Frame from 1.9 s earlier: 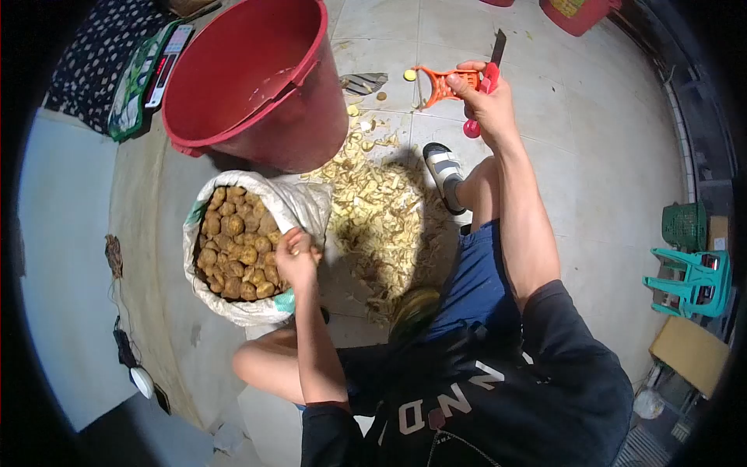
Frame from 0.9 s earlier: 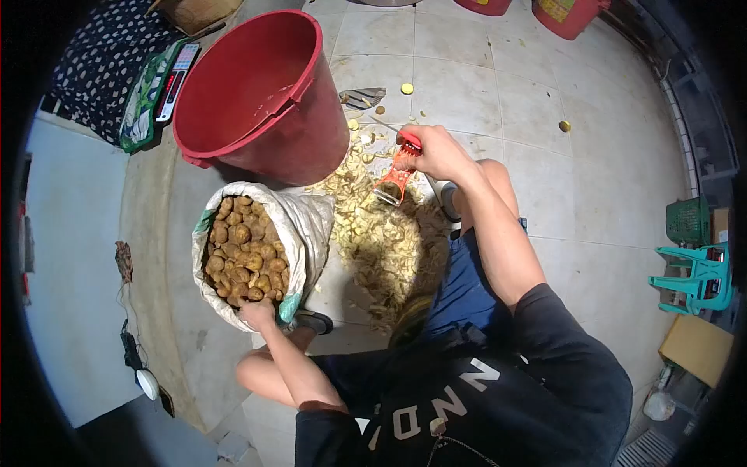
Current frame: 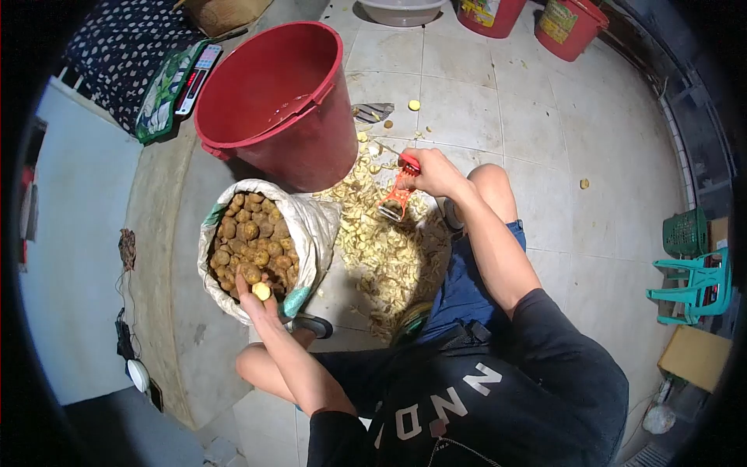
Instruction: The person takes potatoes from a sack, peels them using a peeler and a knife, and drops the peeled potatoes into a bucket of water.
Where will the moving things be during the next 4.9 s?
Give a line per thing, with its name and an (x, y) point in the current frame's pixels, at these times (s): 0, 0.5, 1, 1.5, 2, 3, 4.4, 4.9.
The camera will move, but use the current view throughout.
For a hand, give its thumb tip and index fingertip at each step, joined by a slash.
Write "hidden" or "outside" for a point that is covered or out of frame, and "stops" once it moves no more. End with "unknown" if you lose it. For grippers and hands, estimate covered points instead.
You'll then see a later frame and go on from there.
orange peeler: (399, 195) (353, 220) (344, 232) (345, 229) (350, 218) (351, 219) (359, 207) (357, 208)
red-handled knife: (406, 159) (368, 184) (357, 192) (360, 190) (366, 182) (366, 182) (377, 172) (376, 171)
potato: (250, 274) (332, 252) (335, 257) (333, 256) (334, 253) (333, 253) (325, 255) (328, 257)
small peeled potato piece: (261, 291) (327, 276) (320, 273) (322, 277) (321, 274) (323, 274) (324, 283) (323, 281)
left hand: (239, 274)/(240, 264) (338, 267)/(332, 233) (331, 270)/(328, 240) (326, 267)/(328, 238) (333, 270)/(329, 237) (330, 272)/(330, 239) (322, 274)/(327, 240) (325, 276)/(328, 243)
right hand: (401, 185)/(408, 165) (352, 225)/(351, 200) (343, 234)/(342, 209) (346, 232)/(344, 204) (349, 225)/(348, 199) (349, 226)/(348, 198) (356, 214)/(356, 188) (352, 214)/(354, 188)

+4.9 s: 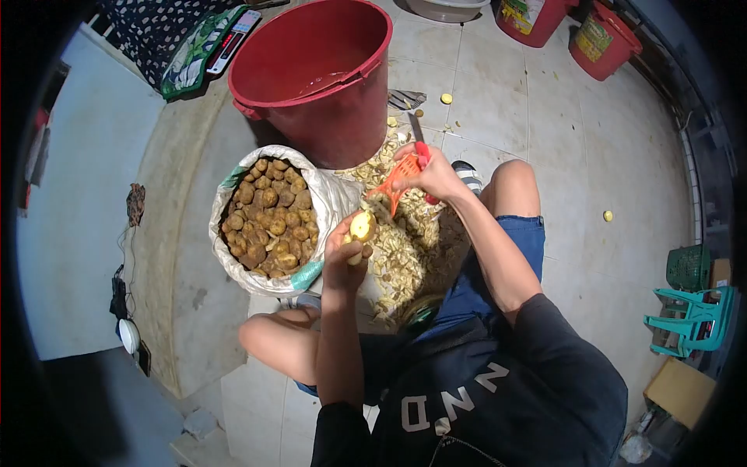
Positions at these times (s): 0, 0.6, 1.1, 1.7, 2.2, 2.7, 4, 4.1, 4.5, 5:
orange peeler: (397, 182) (386, 200) (385, 201) (399, 180) (384, 187) (385, 189) (384, 201) (391, 181) (399, 177) (581, 203)
red-handled knife: (421, 148) (408, 162) (408, 163) (424, 148) (406, 158) (411, 156) (404, 162) (419, 148) (431, 142) (603, 195)
potato: (363, 226) (369, 230) (367, 228) (364, 226) (354, 233) (352, 234) (364, 234) (362, 234) (360, 230) (287, 21)
small peeled potato piece: (354, 251) (352, 243) (352, 245) (358, 255) (363, 252) (363, 252) hidden hidden (371, 251) (294, 41)
left hand: (359, 245)/(363, 213) (372, 243)/(367, 211) (368, 238)/(366, 210) (358, 245)/(364, 211) (336, 225)/(353, 224) (337, 225)/(354, 227) (343, 219)/(363, 229) (345, 219)/(362, 228) (342, 215)/(357, 222) (278, 70)/(297, 74)
right hand: (392, 187)/(395, 162) (386, 205)/(384, 176) (384, 207)/(384, 178) (393, 184)/(396, 159) (377, 189)/(383, 165) (381, 189)/(384, 166) (383, 197)/(384, 172) (387, 181)/(392, 157) (398, 173)/(404, 149) (588, 190)/(583, 181)

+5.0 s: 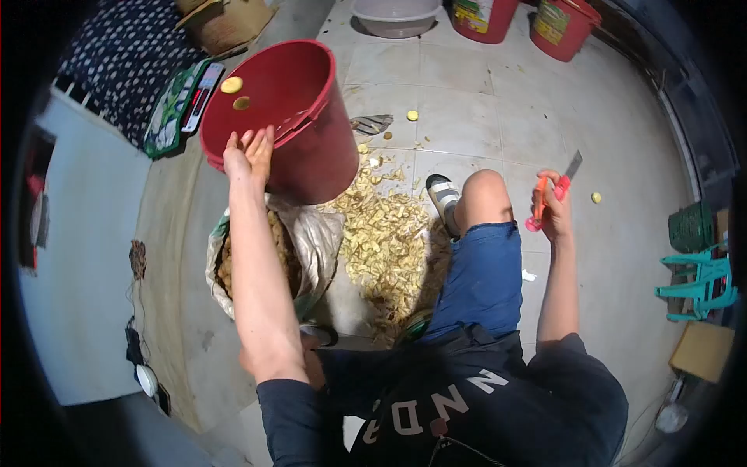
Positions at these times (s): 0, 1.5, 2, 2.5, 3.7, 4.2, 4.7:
orange peeler: (540, 198) (585, 209) (561, 196) (540, 116) (354, 234) (362, 241) (359, 233)
red-handled knife: (563, 186) (592, 200) (568, 188) (512, 94) (363, 204) (368, 209) (371, 197)
round potato: (596, 197) (596, 237) (562, 200) (458, 117) (350, 256) stops
left hand: (232, 133)/(251, 131) (290, 102)/(276, 117) (293, 105)/(276, 113) (443, 88)/(459, 93) (351, 272)/(335, 237) (357, 280)/(336, 238) (351, 277)/(337, 241)
right hand: (544, 185)/(540, 175) (590, 201)/(596, 199) (564, 189)/(565, 188) (511, 103)/(487, 88) (354, 239)/(356, 215) (365, 244)/(359, 218) (358, 237)/(356, 211)

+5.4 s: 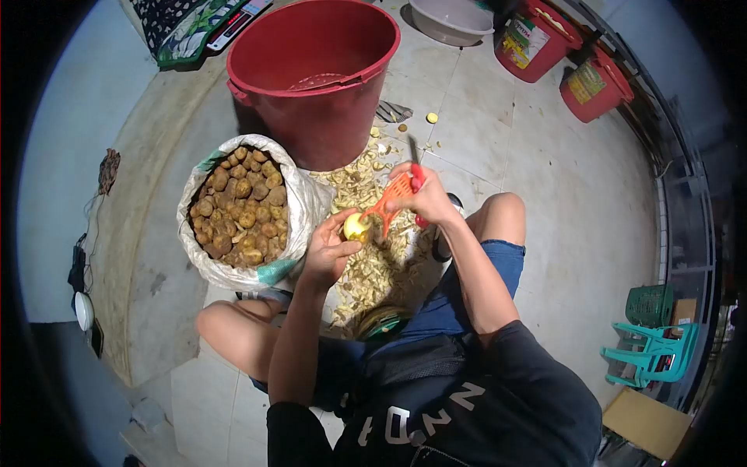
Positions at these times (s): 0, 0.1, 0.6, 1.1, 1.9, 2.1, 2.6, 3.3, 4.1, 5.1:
orange peeler: (389, 202) (391, 197) (388, 196) (390, 193) (367, 211) (377, 199) (370, 207) (383, 194) (370, 212) (378, 197)
red-handled knife: (417, 172) (413, 172) (414, 171) (415, 170) (396, 183) (408, 175) (403, 180) (413, 174) (395, 181) (409, 171)
round potato: (357, 228) (360, 229) (357, 226) (355, 225) (341, 232) (336, 231) (338, 231) (315, 224) (347, 233) (347, 231)
left hand: (359, 247)/(356, 210) (362, 247)/(358, 213) (359, 242)/(353, 210) (355, 241)/(351, 209) (324, 218)/(336, 218) (322, 216)/(325, 210) (319, 219)/(322, 215) (301, 212)/(317, 215) (330, 216)/(340, 220) (329, 219)/(342, 224)
right hand: (384, 202)/(391, 177) (384, 209)/(390, 183) (384, 207)/(390, 184) (383, 205)/(390, 182) (367, 209)/(375, 190) (375, 195)/(385, 181) (368, 208)/(378, 188) (380, 193)/(394, 181) (368, 210)/(378, 191) (376, 201)/(385, 181)

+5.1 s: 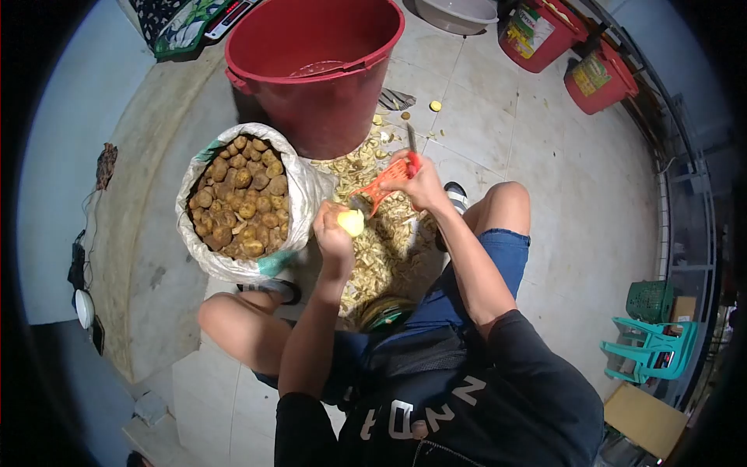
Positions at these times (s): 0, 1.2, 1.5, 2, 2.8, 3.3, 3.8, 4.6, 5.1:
orange peeler: (383, 187) (374, 203) (313, 178) (311, 178) (306, 194) (304, 197) (302, 199) stops
red-handled knife: (414, 160) (400, 172) (380, 224) (381, 227) (379, 214) (377, 214) (377, 216) (374, 218) (370, 224)
left hand: (332, 209)/(346, 214) (391, 211)/(387, 215) (308, 173)/(328, 179) (304, 176)/(328, 181) (298, 186)/(319, 182) (294, 193)/(313, 188) stops
right hand: (381, 191)/(390, 170) (384, 181)/(389, 159) (370, 200)/(364, 208) (357, 204)/(359, 214) (357, 194)/(368, 207) (355, 194)/(364, 207) (355, 195)/(363, 209) (350, 197)/(361, 211) (348, 199)/(357, 214)

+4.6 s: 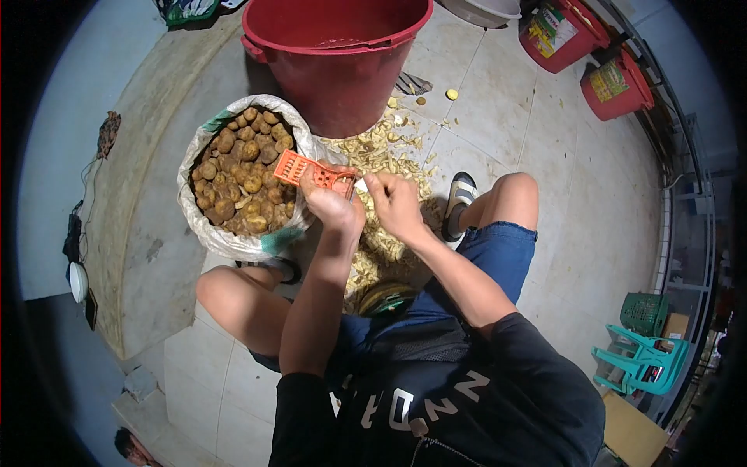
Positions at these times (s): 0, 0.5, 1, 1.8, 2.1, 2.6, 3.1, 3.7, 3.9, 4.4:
left hand: (305, 168)/(325, 164) (304, 169)/(324, 165) (303, 171)/(326, 167) (302, 168)/(323, 165) (302, 170)/(323, 166) (306, 169)/(324, 166) (313, 161)/(322, 160) (309, 167)/(324, 141) (309, 170)/(323, 143) (304, 176)/(318, 154)

